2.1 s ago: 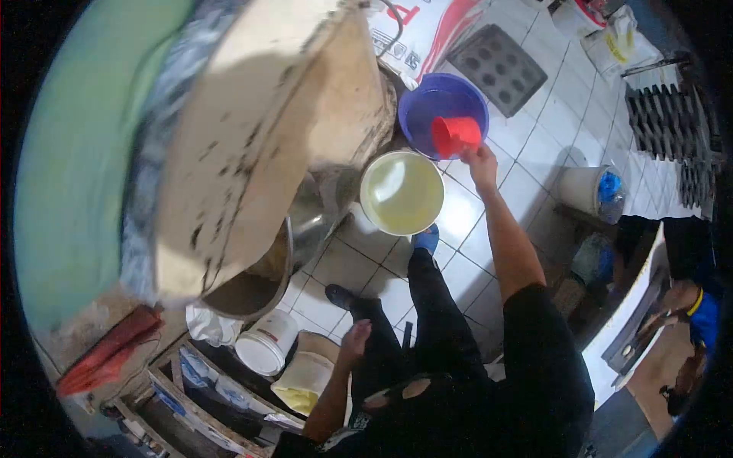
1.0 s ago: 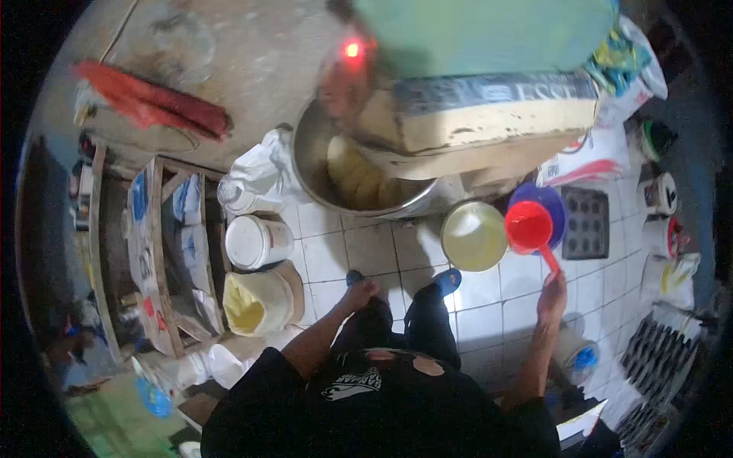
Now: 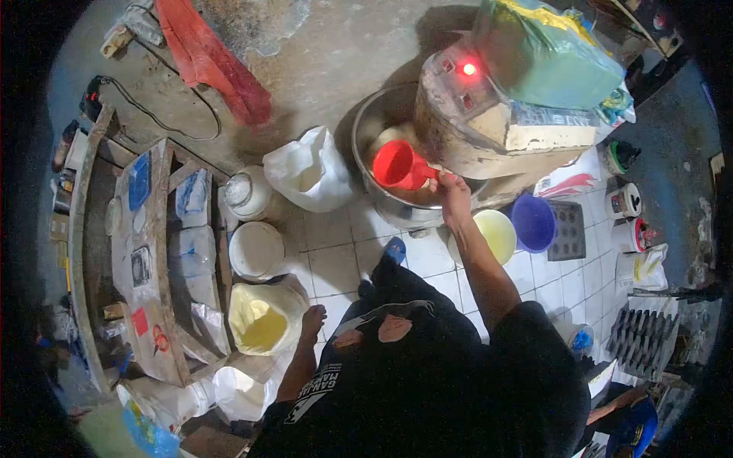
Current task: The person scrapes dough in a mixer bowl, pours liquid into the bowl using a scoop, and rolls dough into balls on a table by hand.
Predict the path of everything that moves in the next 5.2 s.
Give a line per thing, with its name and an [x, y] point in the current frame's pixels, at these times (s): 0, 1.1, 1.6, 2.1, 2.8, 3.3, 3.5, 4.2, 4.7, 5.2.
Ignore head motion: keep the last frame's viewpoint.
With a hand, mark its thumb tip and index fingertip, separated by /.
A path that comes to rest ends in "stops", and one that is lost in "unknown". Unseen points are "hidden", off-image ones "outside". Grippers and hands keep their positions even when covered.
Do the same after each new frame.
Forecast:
red plastic scoop: [400, 166] [406, 186] [418, 176] [429, 170] [442, 174] [443, 177] [436, 174] [473, 242] [522, 228] [526, 220]
left hand: [322, 307]/[324, 307] [305, 258]/[306, 259] [307, 212]/[310, 215] [303, 221]/[305, 223] [307, 214]/[308, 217] [309, 219]/[311, 221] [311, 220]/[313, 223] [346, 240]/[346, 245] [474, 259]/[468, 258] [462, 252]/[458, 253]
right hand: [442, 173]/[442, 174] [411, 155]/[416, 156] [404, 150]/[408, 149] [407, 147]/[412, 149] [413, 151]/[422, 159] [413, 155]/[422, 159] [402, 151]/[411, 151] [531, 271]/[527, 271] [562, 237]/[560, 238] [452, 356]/[451, 358]

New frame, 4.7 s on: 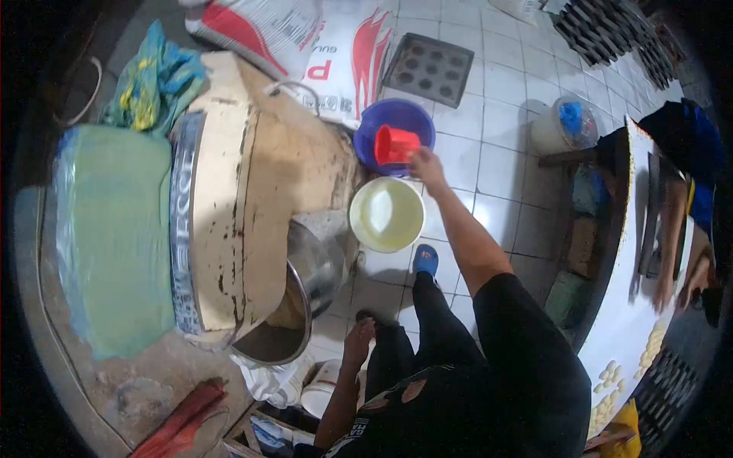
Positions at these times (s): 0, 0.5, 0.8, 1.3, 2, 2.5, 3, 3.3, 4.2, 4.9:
pale dough ball: hidden hidden hidden [603, 376] [603, 376] [603, 376] [603, 376] [605, 373] hidden [650, 285]
left hand: [369, 327]/[370, 322] [366, 311]/[367, 310] [383, 289]/[382, 284] [443, 286]/[441, 283] [483, 185]/[477, 187] [628, 305]/[633, 302] [608, 378]/[620, 378] [614, 369]/[618, 370] [629, 322]/[631, 319] [646, 277]/[652, 274]
right hand: [411, 156]/[411, 154] [481, 330]/[485, 326] [464, 377]/[463, 374] [499, 348]/[496, 347] [544, 280]/[530, 277] [559, 370]/[556, 371] [584, 405]/[584, 408] [609, 377]/[614, 380] [622, 339]/[624, 341] [632, 311]/[639, 312]

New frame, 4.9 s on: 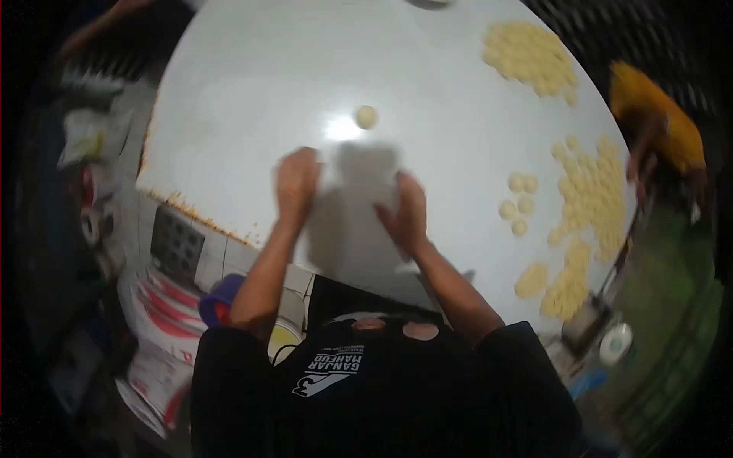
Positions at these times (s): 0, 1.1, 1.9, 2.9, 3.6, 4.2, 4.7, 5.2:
pale dough ball: [519, 227] hidden [431, 129] [399, 103] hidden hidden hidden hidden
pale dough ball: [526, 205] [526, 205] [526, 205] hidden hidden [446, 123] [444, 116] hidden
pale dough ball: [530, 183] [530, 183] [530, 183] [530, 183] [530, 183] [530, 183] [530, 183] [493, 150]
left hand: [321, 173]/[318, 156] [426, 211]/[424, 209] [409, 215]/[409, 209] [459, 217]/[457, 212] [445, 214]/[441, 211] [404, 198]/[403, 189] [458, 214]/[472, 187] [510, 147]/[510, 139]
right hand: [377, 208]/[393, 179] [453, 224]/[462, 221] [428, 144]/[438, 121] [474, 223]/[487, 217] [464, 209]/[474, 209] [440, 137]/[451, 118] [543, 206]/[543, 202] [572, 160]/[577, 152]

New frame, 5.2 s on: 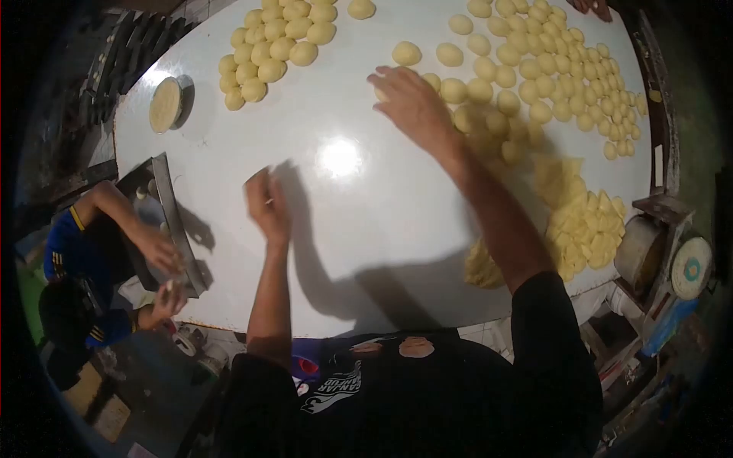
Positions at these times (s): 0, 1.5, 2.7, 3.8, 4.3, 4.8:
pale dough ball: [270, 199] hidden [187, 259] hidden hidden hidden
pale dough ball: [383, 92] hidden [214, 205] hidden hidden hidden
pale dough ball: hidden hidden [349, 218] hidden [337, 217] [242, 198]
left hand: [280, 180]/[277, 171] [280, 256]/[272, 252] [260, 199]/[245, 196] [289, 251]/[281, 251] [275, 269]/[270, 263] [218, 253]/[214, 253]
right hand: [384, 97]/[376, 83] [301, 227]/[305, 224] [314, 222]/[318, 203] [300, 238]/[306, 232] [309, 238]/[302, 225] [224, 99]/[217, 88]

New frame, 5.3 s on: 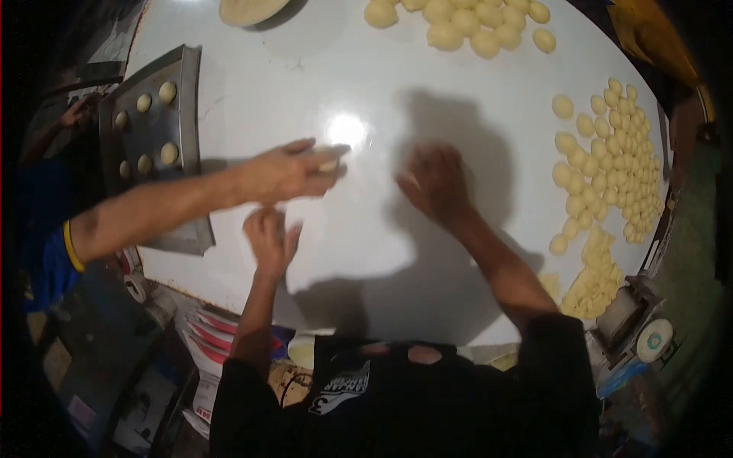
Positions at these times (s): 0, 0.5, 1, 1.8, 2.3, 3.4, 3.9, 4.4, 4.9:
pale dough ball: hidden hidden hidden [348, 267] [342, 229] hidden [247, 224] stops
pale dough ball: [412, 179] [399, 227] [377, 215] [333, 191] [359, 229] hidden hidden [304, 150] [304, 150]
pale dough ball: hidden hidden hidden hidden hidden hidden [482, 43] [455, 237] hidden
left hand: [295, 231]/[285, 225] [310, 245]/[299, 248] [315, 227]/[304, 221] [329, 221]/[312, 201] [327, 207]/[334, 203] [325, 255]/[321, 250] [341, 132]/[331, 107] [376, 238]/[364, 228] [387, 254]/[379, 250]
right hand: [402, 188]/[415, 177] [388, 217]/[401, 205] [382, 187]/[396, 189] [340, 243]/[346, 220] [338, 256]/[347, 238] [381, 248]/[385, 235] [466, 53]/[479, 35] [440, 230]/[451, 224] [402, 236]/[418, 229]

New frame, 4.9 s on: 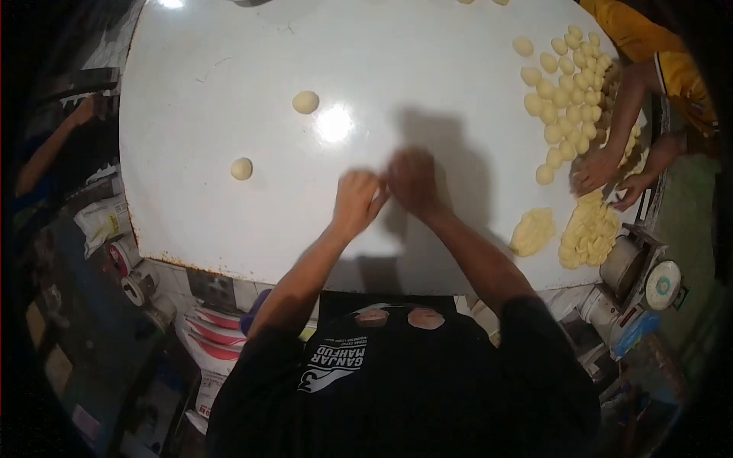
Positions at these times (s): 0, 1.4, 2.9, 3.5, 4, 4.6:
left hand: [376, 184]/[368, 179] [336, 167]/[329, 166] [290, 230]/[264, 213] [334, 227]/[326, 208] outside [374, 214]/[368, 210]
right hand: [388, 162]/[402, 155] [406, 120]/[413, 115] [332, 212]/[334, 202] [266, 147]/[264, 128] outside [404, 198]/[417, 191]

